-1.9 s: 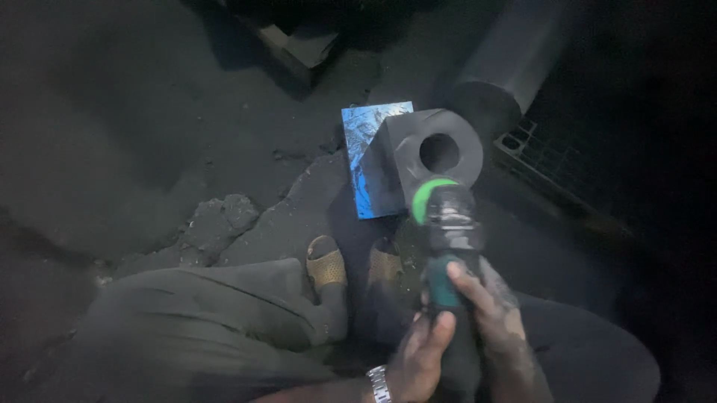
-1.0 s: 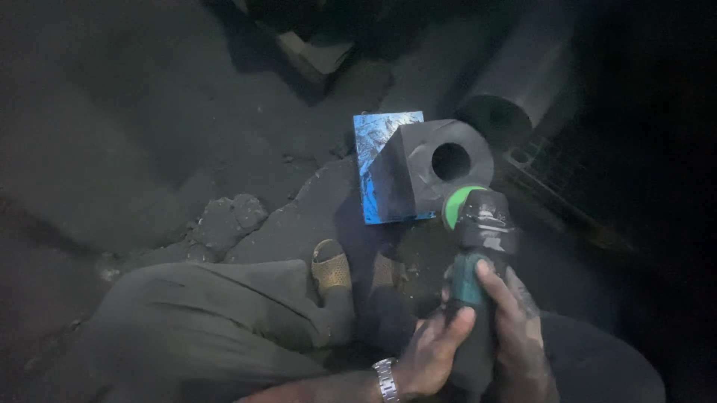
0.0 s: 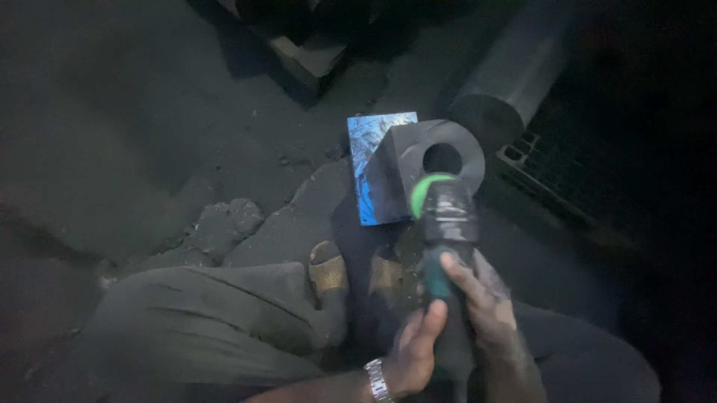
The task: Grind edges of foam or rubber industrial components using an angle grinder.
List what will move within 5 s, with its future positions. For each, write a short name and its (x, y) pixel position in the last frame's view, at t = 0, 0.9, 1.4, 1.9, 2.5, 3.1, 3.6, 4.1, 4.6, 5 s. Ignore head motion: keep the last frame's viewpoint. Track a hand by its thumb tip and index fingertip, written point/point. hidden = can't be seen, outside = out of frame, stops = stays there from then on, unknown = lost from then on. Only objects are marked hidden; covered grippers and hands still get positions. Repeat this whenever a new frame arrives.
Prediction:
teal angle grinder with green disc: (448, 253) (479, 257) (473, 263) (450, 265) (464, 264) (448, 249) (458, 248) (467, 253) (487, 265) (520, 282)
left hand: (441, 304)/(465, 316) (479, 301)/(485, 310) (468, 305)/(472, 301) (452, 312)/(459, 304) (460, 310)/(473, 300) (449, 295)/(466, 293) (453, 292)/(469, 295) (459, 289)/(466, 301) (473, 301)/(464, 312) (397, 215)/(430, 163)
right hand: (456, 254)/(440, 256) (496, 255)/(461, 263) (483, 260)/(457, 266) (463, 267)/(445, 270) (468, 261)/(449, 270) (458, 256)/(446, 258) (465, 253)/(449, 255) (463, 264)/(458, 244) (490, 288)/(485, 263) (548, 289)/(507, 270)

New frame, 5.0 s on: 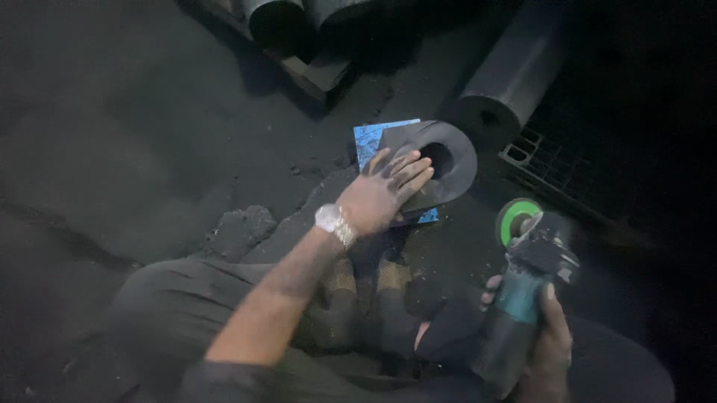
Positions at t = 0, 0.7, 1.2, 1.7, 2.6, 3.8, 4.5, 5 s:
teal angle grinder with green disc: (524, 282) (501, 280) (468, 278) (469, 274) (449, 256) (510, 265) (487, 263) (489, 260)
left hand: (401, 219)/(430, 168) (420, 220)/(429, 171) (450, 343)/(460, 325) (457, 369)/(461, 328) (448, 309)/(461, 307) (506, 333)/(479, 293) (476, 302)/(480, 292) (476, 305)/(485, 301)
right hand: (552, 289)/(512, 271) (523, 292)/(489, 269) (478, 282)/(452, 276) (474, 276)/(451, 276) (466, 259)/(443, 262) (529, 262)/(495, 257) (478, 259)/(484, 254) (472, 258)/(480, 261)

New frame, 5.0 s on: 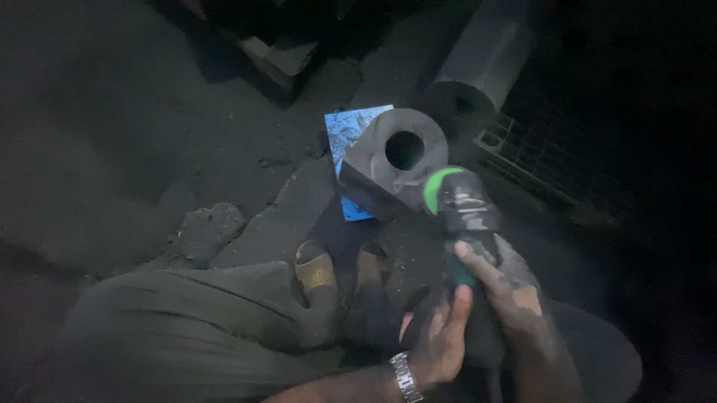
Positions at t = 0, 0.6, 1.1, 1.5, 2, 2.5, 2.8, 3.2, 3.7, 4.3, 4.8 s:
teal angle grinder with green disc: (470, 246) (449, 245) (449, 244) (452, 244) (462, 248) (485, 253) (470, 245) (443, 240) (458, 249) (436, 239) (440, 245)
left hand: (460, 292)/(467, 287) (450, 292)/(461, 298) (445, 290)/(462, 286) (444, 287)/(463, 298) (448, 289)/(461, 288) (468, 294)/(465, 291) (465, 289)/(472, 290) (437, 286)/(458, 291) (442, 290)/(458, 287) (417, 285)/(442, 294) (422, 296)/(441, 287)
right hand: (455, 246)/(462, 248) (445, 250)/(456, 248) (437, 245)/(447, 245) (440, 244)/(447, 243) (452, 243)/(452, 243) (488, 257)/(479, 258) (475, 256)/(458, 251) (446, 257)/(440, 247) (453, 261)/(449, 252) (444, 255)/(437, 237) (447, 265)/(436, 244)

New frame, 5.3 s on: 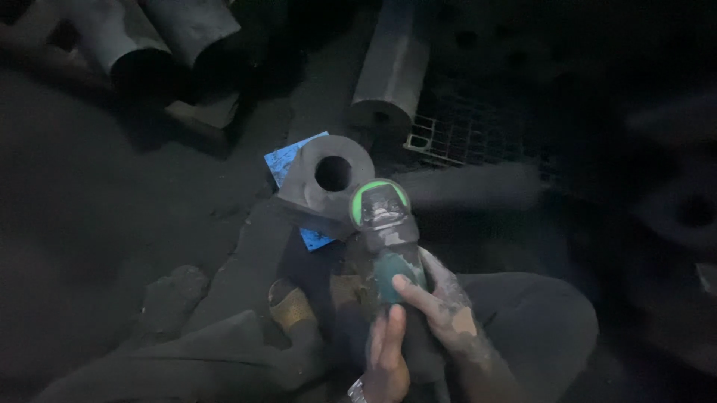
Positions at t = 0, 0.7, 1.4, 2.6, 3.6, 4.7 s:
teal angle grinder with green disc: (395, 257) (405, 263) (406, 265) (361, 251) (354, 263) (386, 265)
left hand: (397, 326)/(400, 308) (402, 309)/(415, 289) (399, 316)/(411, 297) (364, 299)/(390, 287) (360, 315)/(381, 300) (383, 309)/(403, 301)
right hand: (396, 278)/(393, 255) (412, 274)/(406, 265) (403, 276)/(403, 261) (363, 267)/(371, 246) (358, 281)/(362, 260) (384, 277)/(385, 264)

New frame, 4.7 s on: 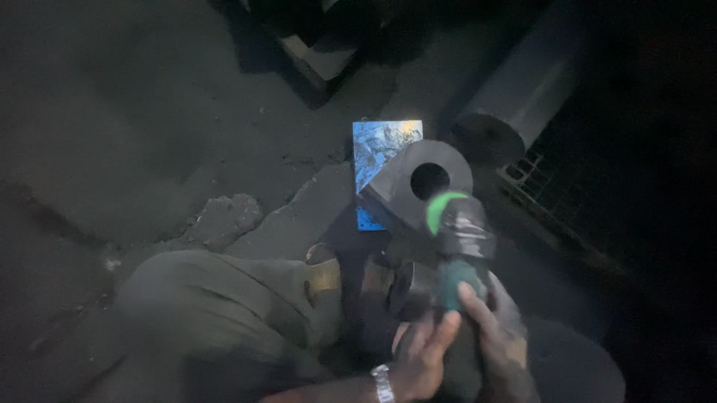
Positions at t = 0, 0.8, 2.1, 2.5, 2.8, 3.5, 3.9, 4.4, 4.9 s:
teal angle grinder with green disc: (464, 271) (457, 287) (462, 281) (464, 284) (471, 287) (441, 266) (456, 267) (562, 293) (529, 288)
left hand: (450, 311)/(464, 311) (456, 337)/(463, 320) (458, 334)/(467, 324) (458, 350)/(463, 334) (462, 345)/(470, 329) (442, 328)/(447, 322) (447, 315)/(462, 315) (472, 302)/(457, 266) (429, 278)/(424, 229)
right hand: (463, 282)/(458, 269) (471, 307)/(471, 280) (462, 302)/(464, 285) (462, 303)/(464, 287) (464, 306)/(465, 286) (447, 284)/(450, 258) (458, 283)/(457, 262) (561, 308)/(543, 290) (537, 302)/(516, 278)

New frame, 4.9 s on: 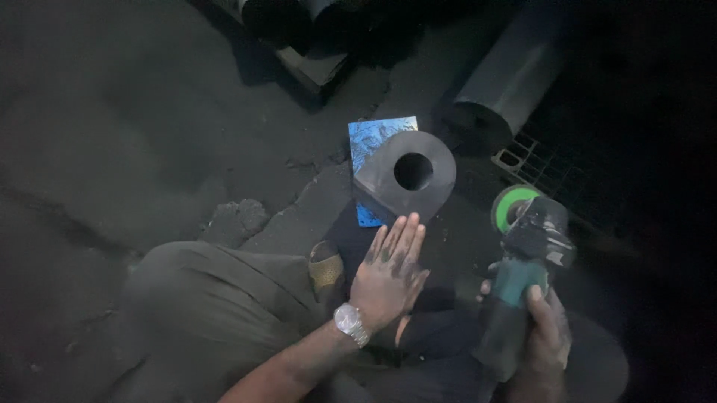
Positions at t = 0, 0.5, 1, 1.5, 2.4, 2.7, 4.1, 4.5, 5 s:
teal angle grinder with green disc: (524, 273) (519, 285) (489, 263) (457, 270) (472, 254) (481, 258) (428, 258) (459, 262) (476, 265)
left hand: (427, 271)/(417, 223) (411, 220)/(413, 172) (425, 256)/(416, 233) (470, 339)/(463, 330) (473, 326)/(471, 320) (472, 326)/(464, 322) (438, 328)/(441, 315) (457, 339)/(454, 326) (467, 330)/(473, 321)
right hand: (531, 286)/(512, 265) (517, 300)/(508, 276) (488, 277)/(486, 260) (458, 287)/(461, 265) (473, 266)/(475, 250) (470, 272)/(470, 255) (432, 275)/(437, 255) (455, 277)/(462, 268) (467, 282)/(478, 272)

